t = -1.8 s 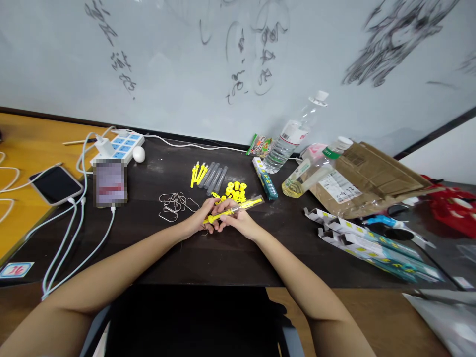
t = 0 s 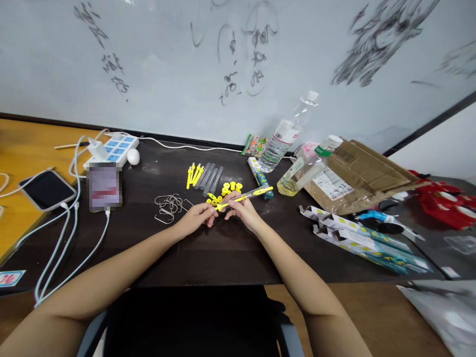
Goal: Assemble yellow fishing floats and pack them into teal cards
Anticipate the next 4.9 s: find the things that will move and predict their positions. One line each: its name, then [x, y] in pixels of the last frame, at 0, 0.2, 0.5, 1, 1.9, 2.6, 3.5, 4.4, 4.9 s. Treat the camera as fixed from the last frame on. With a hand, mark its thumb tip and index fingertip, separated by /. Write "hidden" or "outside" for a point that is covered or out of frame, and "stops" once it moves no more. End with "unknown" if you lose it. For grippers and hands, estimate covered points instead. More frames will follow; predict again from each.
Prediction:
yellow float stem with clear tube: [244, 197] [242, 196] [241, 195] [240, 194] [236, 195] [240, 196] [237, 196] [229, 197] [219, 196]
left hand: [218, 209]/[216, 217] [220, 210]/[217, 220] [219, 210]/[215, 220] [221, 213]/[217, 223] [222, 219]/[218, 226] [222, 215]/[215, 227] [224, 217]/[218, 227] [222, 218]/[221, 224] [210, 204]/[203, 216]
right hand: [228, 202]/[227, 201] [230, 201]/[227, 200] [232, 196]/[231, 196] [224, 203]/[228, 204] [229, 200]/[225, 205] [236, 194]/[231, 200] [229, 201]/[228, 206] [220, 207]/[219, 211] [250, 197]/[247, 195]

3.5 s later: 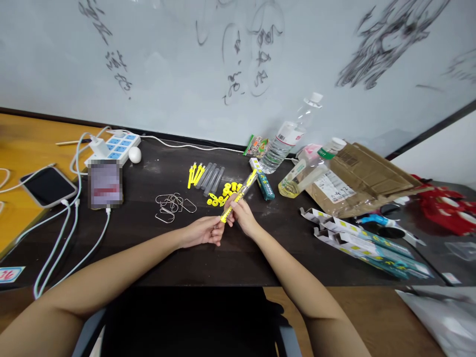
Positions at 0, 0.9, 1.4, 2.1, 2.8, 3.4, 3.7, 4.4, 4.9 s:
yellow float stem with clear tube: [239, 196] [231, 197] [220, 196] [221, 198] [222, 199] [220, 199] [219, 201] [216, 198] [213, 198]
left hand: [225, 217]/[218, 228] [223, 218]/[221, 224] [211, 204]/[204, 216] [201, 198]/[195, 210] [199, 198]/[195, 209] [201, 200]/[195, 210] [201, 199]/[194, 208] [198, 194]/[198, 199] [198, 191]/[195, 202]
right hand: [230, 202]/[229, 207] [221, 208]/[220, 211] [251, 198]/[248, 196] [248, 190]/[247, 188] [250, 192]/[248, 190] [245, 195]/[248, 193] [243, 196]/[246, 196] [242, 196]/[242, 194] [240, 197]/[240, 196]

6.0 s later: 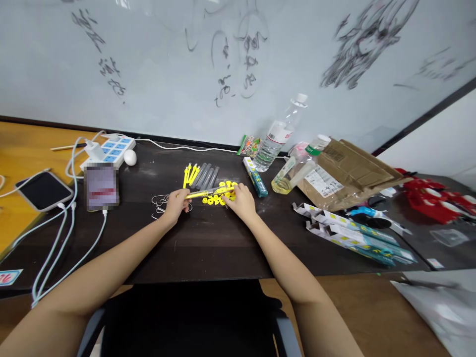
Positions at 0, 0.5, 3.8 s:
small yellow float cap: [226, 195] [239, 185] [227, 195]
right hand: [225, 195]/[231, 194] [239, 188]/[242, 185] [231, 192]/[235, 197]

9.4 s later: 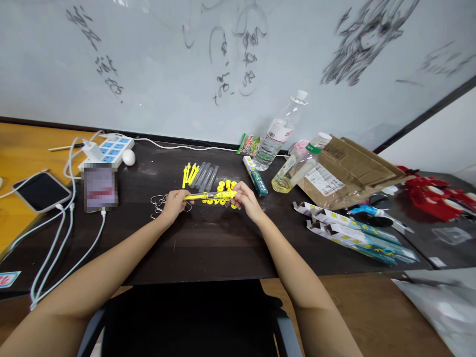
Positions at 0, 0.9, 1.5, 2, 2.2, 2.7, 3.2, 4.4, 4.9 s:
right hand: [234, 194]/[236, 194] [236, 188]/[236, 199] [235, 188]/[235, 202] [234, 189]/[236, 202] [233, 192]/[235, 194] [234, 191]/[235, 197] [234, 190]/[235, 201] [232, 191]/[235, 204] [233, 189]/[234, 207]

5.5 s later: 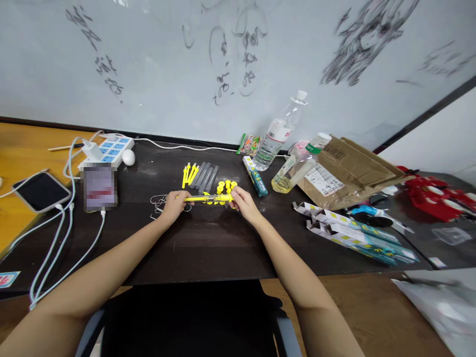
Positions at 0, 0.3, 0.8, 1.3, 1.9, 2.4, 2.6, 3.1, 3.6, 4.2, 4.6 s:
yellow float stem with clear tube: [207, 198] [208, 198] [211, 195] [219, 199] [220, 208] [207, 202] [202, 210] [223, 199] [215, 205] [208, 202] [212, 206]
small yellow float cap: [227, 197] [227, 197] [229, 191] [232, 190] [230, 195] [211, 196] [214, 192] [239, 184] [224, 192] [214, 191] [219, 198]
left hand: [188, 195]/[192, 203] [188, 195]/[192, 202] [195, 193]/[198, 203] [209, 210]/[209, 210] [217, 224]/[217, 217] [207, 210]/[207, 192] [203, 199]/[209, 198] [205, 201]/[208, 200] [214, 214]/[212, 198] [211, 209]/[213, 204] [215, 213]/[216, 207]
right hand: [231, 192]/[234, 201] [232, 191]/[234, 200] [234, 189]/[233, 188] [237, 186]/[234, 186] [232, 193]/[226, 191] [211, 196]/[203, 194] [217, 187]/[212, 186] [245, 178]/[240, 178] [229, 186]/[224, 183] [223, 190]/[213, 185] [222, 193]/[221, 192]

